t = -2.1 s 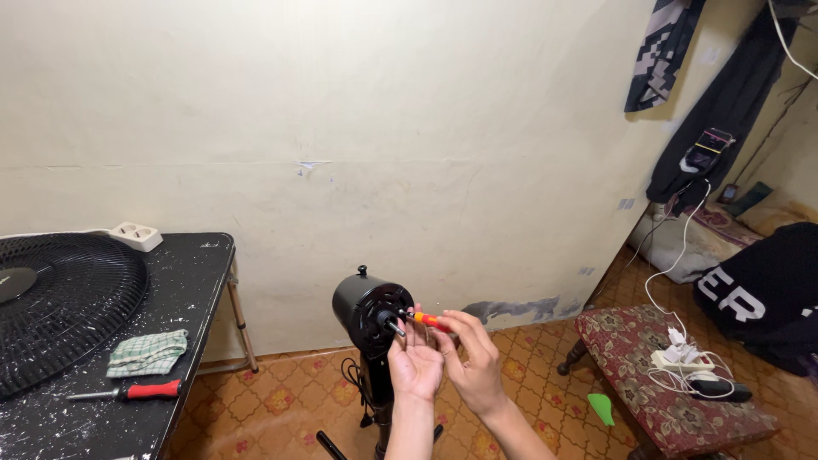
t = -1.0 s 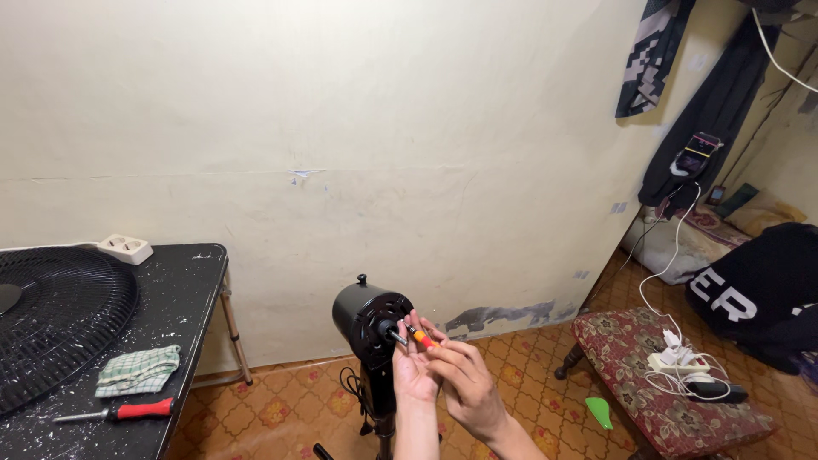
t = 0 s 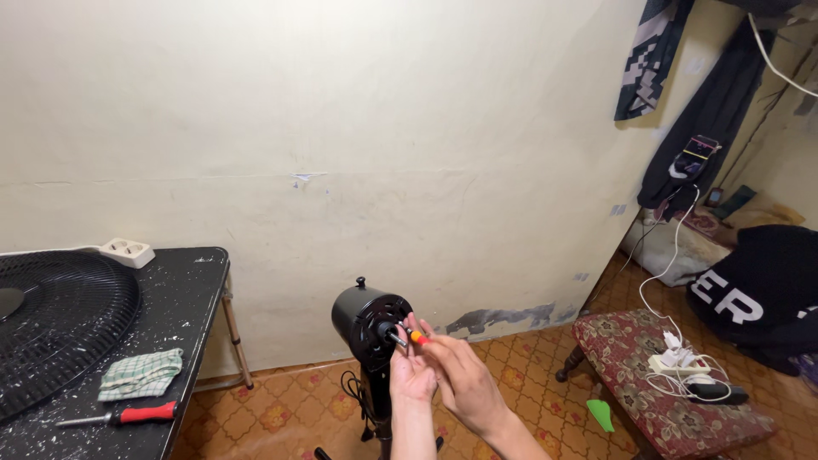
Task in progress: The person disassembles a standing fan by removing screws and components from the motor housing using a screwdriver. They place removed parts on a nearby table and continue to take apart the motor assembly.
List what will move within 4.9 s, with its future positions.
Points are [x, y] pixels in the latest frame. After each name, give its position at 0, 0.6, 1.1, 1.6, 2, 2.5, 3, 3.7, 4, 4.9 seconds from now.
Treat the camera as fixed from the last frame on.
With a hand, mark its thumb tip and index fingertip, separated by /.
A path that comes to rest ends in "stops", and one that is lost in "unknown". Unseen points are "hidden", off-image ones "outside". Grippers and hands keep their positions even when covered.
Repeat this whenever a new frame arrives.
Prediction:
small red and orange screwdriver: [419, 339] [425, 347] [446, 368] [482, 376] [480, 367] [485, 363] [463, 394] [500, 437] [495, 422] [471, 388]
small metal screw: hidden hidden [423, 348] hidden hidden hidden [431, 377] [433, 382] [432, 370] hidden
left hand: [398, 328]/[405, 320] [397, 330]/[403, 325] [416, 344]/[424, 343] [439, 343]/[447, 346] [450, 371]/[457, 377] [431, 329]/[450, 337] [397, 330]/[454, 312] [383, 335]/[460, 315] [385, 326]/[460, 310] [413, 334]/[471, 325]
right hand: [432, 365]/[427, 343] [444, 377]/[435, 368] [452, 382]/[448, 361] [469, 375]/[468, 354] [463, 372]/[457, 371] [465, 358]/[462, 355] [444, 389]/[444, 378] [476, 429]/[466, 404] [474, 417]/[464, 395] [455, 387]/[449, 369]

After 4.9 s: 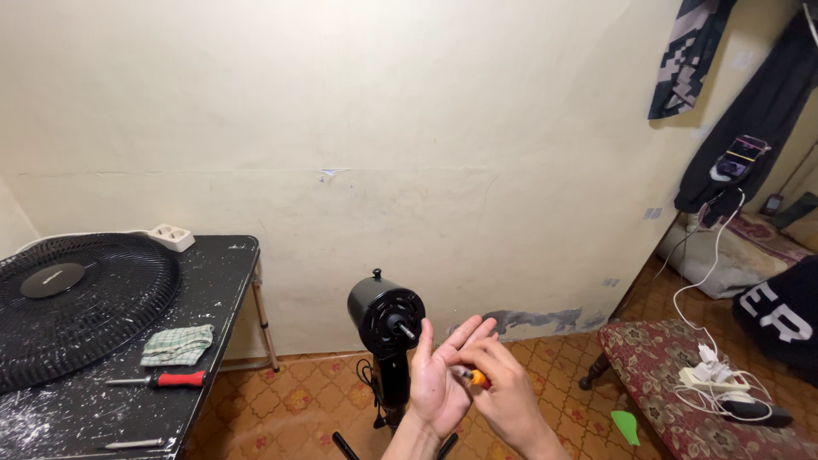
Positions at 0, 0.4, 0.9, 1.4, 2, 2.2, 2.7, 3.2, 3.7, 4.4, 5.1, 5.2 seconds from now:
small red and orange screwdriver: [477, 377] [494, 359] [421, 375] [347, 408] [232, 434] [219, 443] [222, 449] [226, 452] [225, 452] [326, 389] [463, 363] [474, 361]
left hand: [423, 323]/[481, 318] [445, 357]/[454, 354] [356, 378]/[353, 372] [160, 431]/[166, 420] outside outside outside outside outside outside [380, 348]/[344, 305] [406, 355]/[353, 311]
right hand: [462, 376]/[456, 358] [460, 359]/[454, 356] [390, 375]/[379, 374] [318, 415]/[305, 417] [206, 440]/[193, 440] [194, 448]/[188, 439] [203, 449]/[195, 442] [209, 453]/[197, 450] [208, 455]/[195, 453] [308, 391]/[298, 392] [467, 355]/[453, 350] [475, 357]/[461, 346]

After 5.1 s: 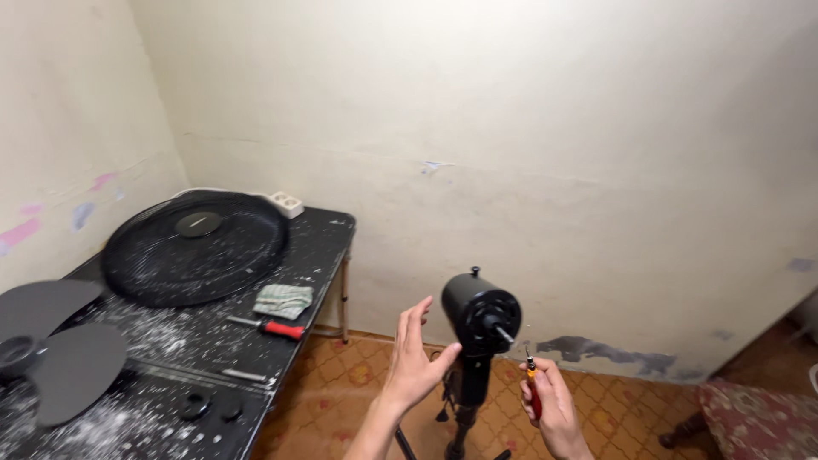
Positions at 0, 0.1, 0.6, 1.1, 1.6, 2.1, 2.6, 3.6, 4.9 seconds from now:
small red and orange screwdriver: [533, 383] [545, 384] [552, 374] [549, 382] [519, 377] [464, 380] [394, 352] [264, 349] [262, 347]
thin silver precision screwdriver: [244, 374] [244, 374] [244, 374] [244, 374] [244, 374] [244, 374] [244, 374] [244, 374] [222, 372]
left hand: [455, 348]/[427, 299] [478, 362]/[431, 307] [488, 360]/[425, 315] [482, 359]/[463, 333] [456, 371]/[441, 358] [455, 380]/[450, 359] [375, 341]/[378, 329] [258, 344]/[250, 340] [225, 374]/[234, 371]
right hand: [539, 376]/[524, 368] [547, 381]/[532, 366] [550, 387]/[546, 363] [544, 384]/[534, 368] [514, 390]/[513, 371] [458, 387]/[464, 376] [449, 371]/[453, 359] [478, 373]/[463, 357] [479, 371]/[468, 358]

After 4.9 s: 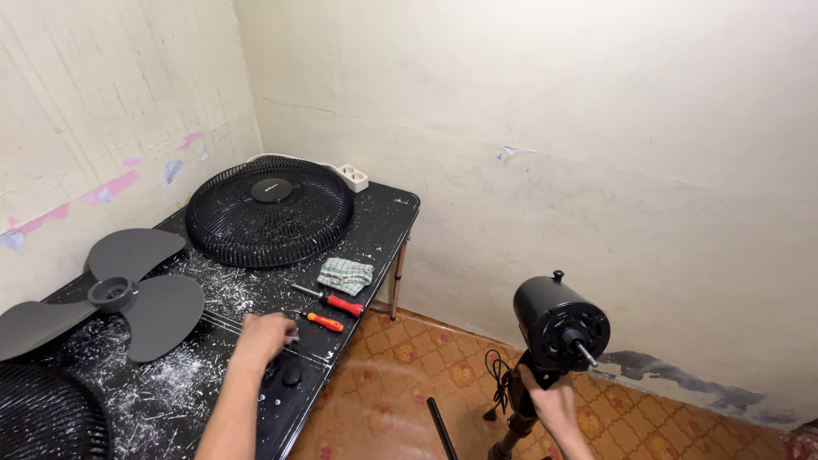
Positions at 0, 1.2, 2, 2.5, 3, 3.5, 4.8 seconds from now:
thin silver precision screwdriver: [286, 336] [314, 340] [314, 340] [314, 340] [314, 340] [314, 340] [308, 335]
black standing fan motor on its stand: [560, 330] [551, 324] [563, 332] [553, 342] [531, 347] stops
left hand: [286, 337]/[293, 336] [528, 335]/[518, 295] [514, 335]/[502, 285] [531, 386]/[505, 302] [518, 390]/[476, 314] [376, 374]/[381, 322] [307, 332]/[309, 331]
right hand: [533, 377]/[523, 362] [511, 364]/[515, 354] [525, 368]/[534, 358] [533, 385]/[525, 365] [507, 384]/[513, 364] [510, 394]/[511, 381] [510, 385]/[512, 377]

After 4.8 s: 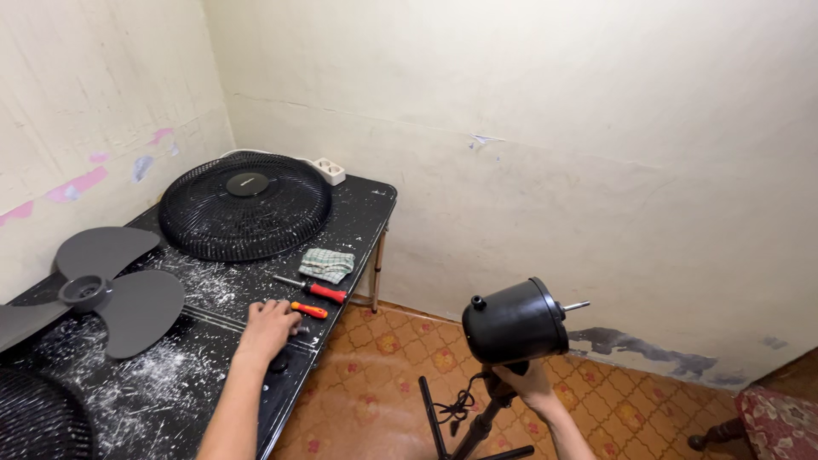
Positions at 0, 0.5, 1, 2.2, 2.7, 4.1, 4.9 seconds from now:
thin silver precision screwdriver: [294, 328] [327, 274] [480, 296] [530, 324] [547, 320] [546, 342] [614, 364]
black standing fan motor on its stand: [514, 327] [519, 320] [508, 327] [507, 324] [509, 324] [510, 324] [497, 322]
left hand: [292, 326]/[294, 326] [327, 276]/[317, 276] [449, 305]/[458, 298] [510, 336]/[517, 314] [518, 328]/[526, 314] [504, 355]/[510, 342] [505, 389]/[493, 352]
right hand: [494, 365]/[496, 358] [500, 357]/[504, 346] [499, 368]/[503, 345] [537, 293]/[521, 281] [538, 295]/[520, 283] [548, 348]/[541, 363] [608, 344]/[588, 345]

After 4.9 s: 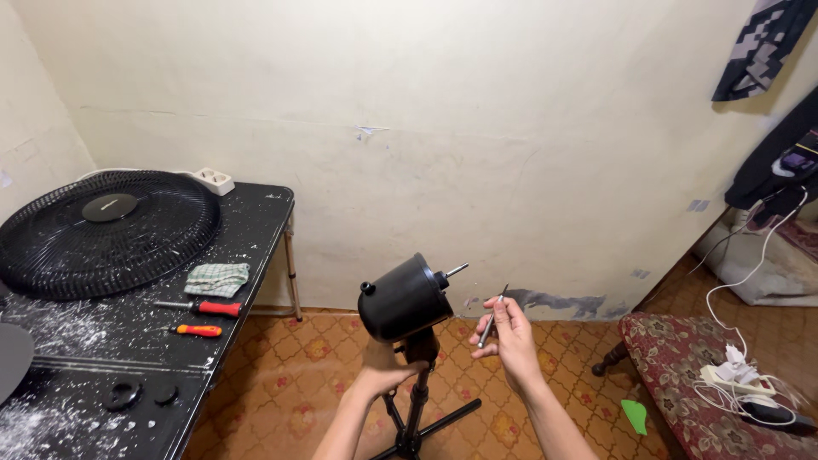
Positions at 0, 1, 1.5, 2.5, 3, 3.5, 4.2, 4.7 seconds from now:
thin silver precision screwdriver: [491, 319] [481, 320] [451, 329] [439, 313] [443, 312] [459, 294] [437, 302] [452, 300]
black standing fan motor on its stand: [405, 304] [431, 320] [410, 323] [404, 330] [407, 330] [409, 328] [400, 325] [400, 333]
left hand: [421, 366]/[407, 334] [429, 342]/[411, 333] [361, 300]/[352, 281] [426, 298]/[394, 263] [427, 296]/[398, 261] [425, 298]/[398, 274] [421, 289]/[413, 276] [423, 295]/[412, 283]
right hand: [499, 304]/[484, 308] [479, 325]/[473, 312] [449, 333]/[447, 313] [442, 320]/[440, 296] [440, 308]/[442, 292] [450, 290]/[442, 283] [436, 303]/[432, 288] [440, 295]/[436, 293]

